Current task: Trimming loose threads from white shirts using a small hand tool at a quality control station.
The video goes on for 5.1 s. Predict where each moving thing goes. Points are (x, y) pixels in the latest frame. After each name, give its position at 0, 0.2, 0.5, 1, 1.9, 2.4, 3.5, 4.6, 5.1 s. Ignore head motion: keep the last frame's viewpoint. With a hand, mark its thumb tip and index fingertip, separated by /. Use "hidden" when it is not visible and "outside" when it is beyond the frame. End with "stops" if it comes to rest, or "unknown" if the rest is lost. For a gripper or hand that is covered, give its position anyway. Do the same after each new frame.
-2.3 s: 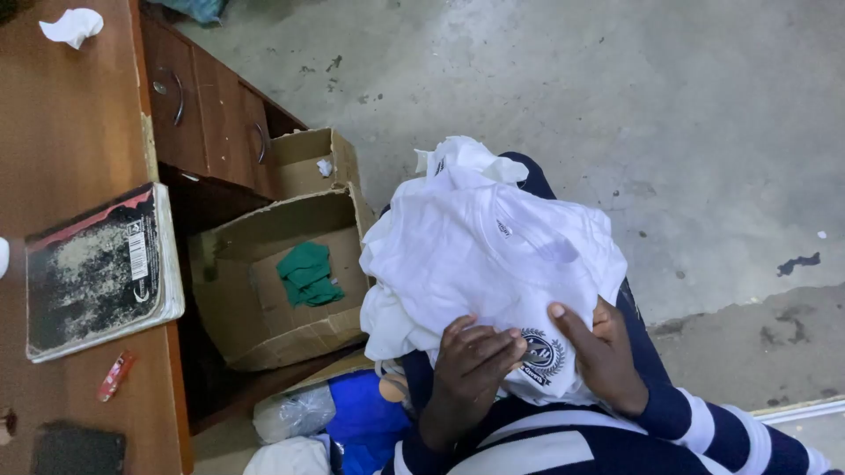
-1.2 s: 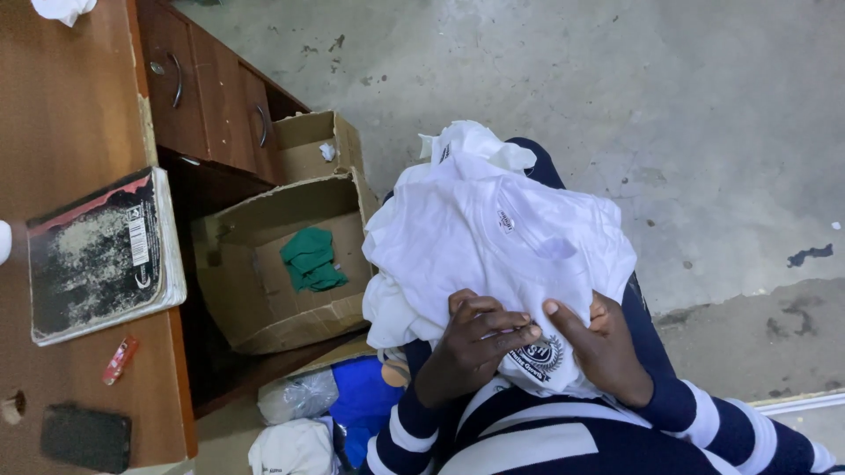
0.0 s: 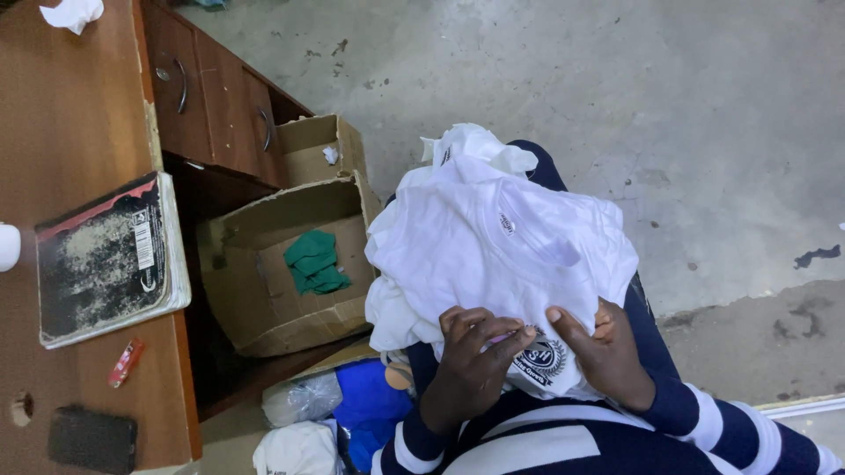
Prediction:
small thread snips: (504, 338) (498, 337) (487, 336) (508, 353) (511, 351) (511, 350) (516, 351) (496, 347) (493, 346)
left hand: (514, 343)/(531, 332) (512, 342)/(523, 330) (499, 342)/(510, 323) (517, 359)/(505, 335) (519, 355)/(514, 333) (517, 357)/(506, 336) (522, 354)/(514, 333) (517, 355)/(516, 334) (503, 349)/(511, 330)
right hand: (548, 313)/(582, 340) (555, 305)/(549, 315) (544, 342)/(531, 299) (551, 316)/(543, 299) (551, 317)/(545, 311) (550, 319)/(541, 310) (552, 324)/(544, 311) (548, 310)/(551, 319) (547, 314)/(542, 311)

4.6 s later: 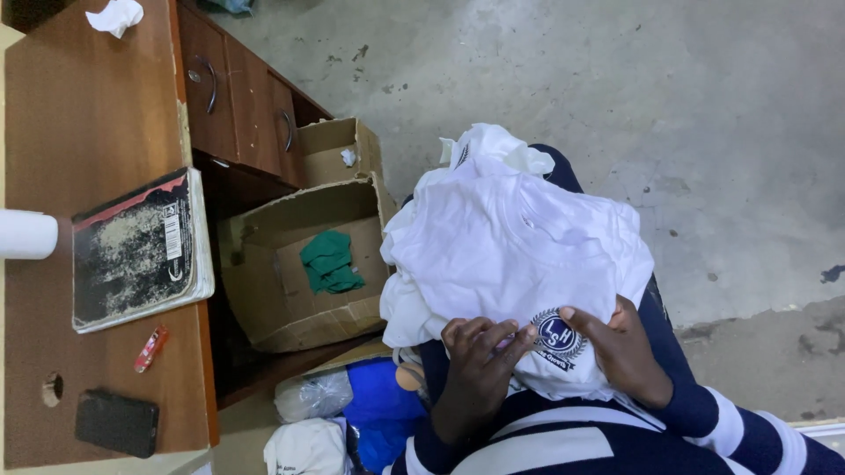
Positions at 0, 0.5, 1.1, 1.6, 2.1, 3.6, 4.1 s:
left hand: (531, 352)/(530, 331) (517, 345)/(526, 326) (513, 338)/(530, 328) (525, 341)/(530, 328) (525, 342)/(532, 331) (527, 348)/(542, 336) (530, 346)/(547, 341)

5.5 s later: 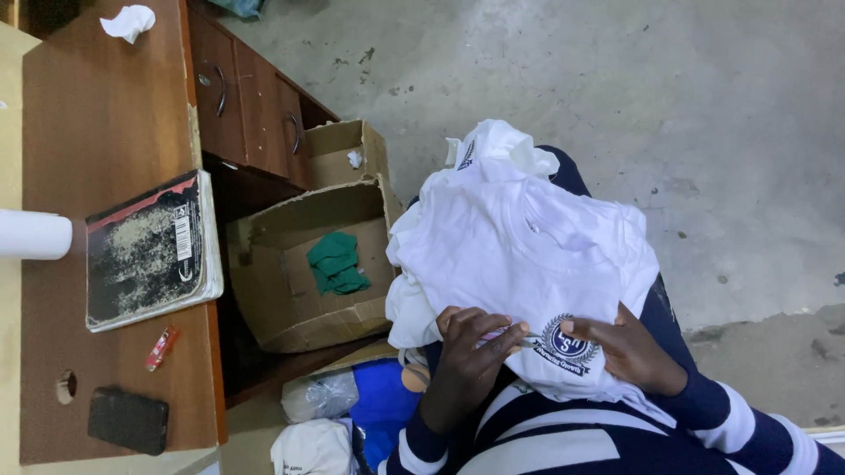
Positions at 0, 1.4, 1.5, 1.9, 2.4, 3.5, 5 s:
small thread snips: (511, 335) (513, 334) (513, 334) (518, 339) (521, 338) (505, 342) (540, 341)
left hand: (521, 343)/(524, 325) (514, 344)/(523, 328) (512, 343)/(522, 330) (519, 339)/(527, 334) (522, 342)/(527, 329) (517, 350)/(504, 330) (547, 350)/(534, 321)
right hand: (573, 359)/(562, 322) (574, 358)/(562, 325) (573, 353)/(560, 324) (570, 357)/(558, 327) (558, 333)/(552, 303) (573, 328)/(577, 283) (568, 334)/(576, 308)

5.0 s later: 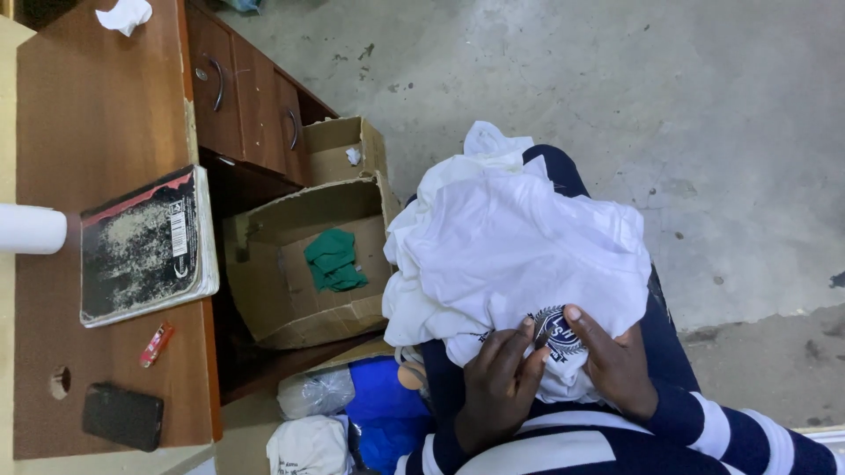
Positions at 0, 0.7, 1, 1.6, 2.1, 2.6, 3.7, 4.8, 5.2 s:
small thread snips: (536, 342) (540, 341) (537, 338) (539, 339) (524, 334) (537, 351) (540, 355) (536, 356) (504, 361)
left hand: (543, 351)/(530, 321) (553, 351)/(533, 324) (547, 342)/(532, 322) (550, 343)/(531, 323) (533, 342)/(524, 322) (541, 361)/(531, 338) (542, 364)/(538, 346) (539, 367)/(532, 344) (552, 411)/(519, 331)
right hand: (564, 334)/(572, 309) (563, 336)/(570, 311) (563, 335)/(569, 309) (566, 338)/(573, 313) (564, 338)/(576, 301) (575, 298)/(570, 274) (570, 299)/(570, 311) (569, 313)/(574, 278) (602, 299)/(578, 296)

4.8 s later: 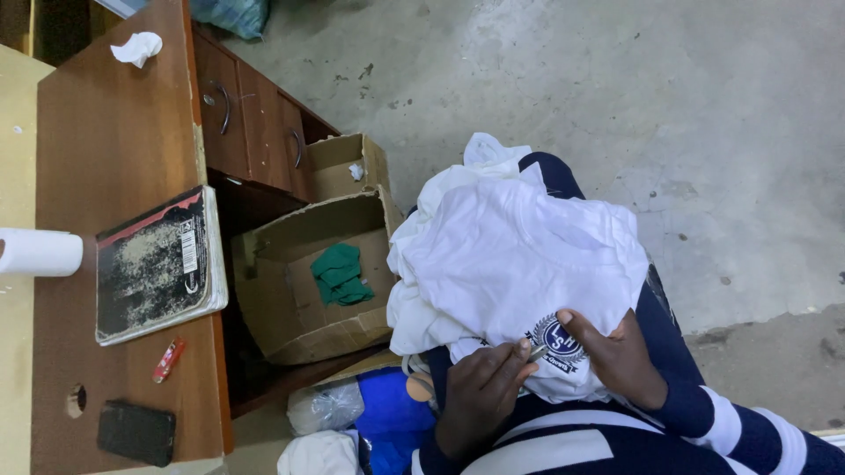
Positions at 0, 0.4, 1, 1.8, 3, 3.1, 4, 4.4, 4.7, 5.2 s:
small thread snips: (532, 355) (500, 360) (526, 355) (542, 368) (540, 363) (539, 363) (539, 362) (537, 360) (535, 361) (488, 340)
left hand: (536, 366)/(527, 343) (547, 407)/(514, 331) (528, 356)/(543, 323) (534, 362)/(541, 357) (546, 364)/(546, 356) (547, 362)/(548, 353) (544, 361)/(541, 351) (544, 356)/(544, 352) (541, 359)/(542, 351) (496, 347)/(485, 322)
right hand: (562, 312)/(567, 278) (596, 299)/(575, 298) (618, 296)/(582, 295) (550, 318)/(578, 324) (552, 320)/(552, 320) (555, 317)/(543, 299) (545, 319)/(569, 331) (550, 316)/(545, 298) (555, 319)/(550, 297) (555, 347)/(540, 324)

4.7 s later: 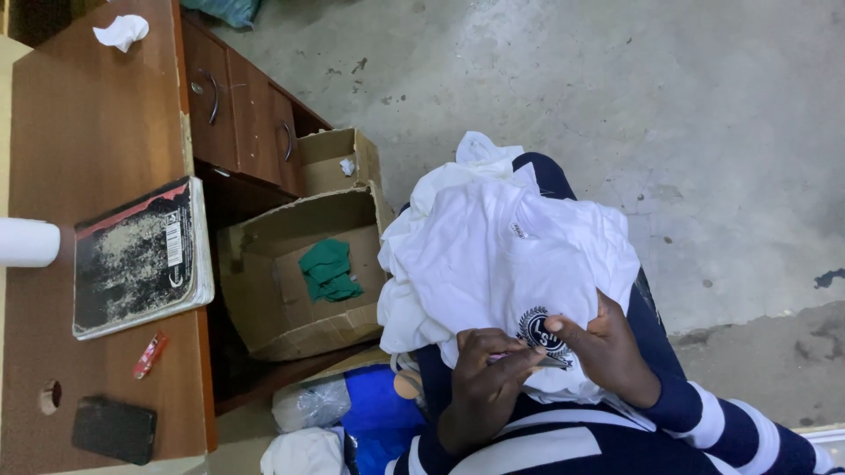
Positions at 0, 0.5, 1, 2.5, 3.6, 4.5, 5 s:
white T-shirt with navy crest: (523, 282) (527, 286) (553, 274) stops
small thread snips: (529, 360) (483, 338) (477, 340) (515, 351) (515, 351) (509, 347) (508, 343)
left hand: (535, 358)/(537, 350) (490, 345)/(480, 320) (492, 342)/(483, 319) (525, 355)/(526, 321) (525, 350)/(524, 326) (520, 344)/(522, 322) (520, 341)/(515, 323)
right hand: (550, 318)/(544, 296) (549, 346)/(534, 323) (557, 306)/(564, 275) (558, 327)/(565, 301) (552, 323)/(559, 307) (556, 327)/(558, 314) (559, 348)/(557, 324)

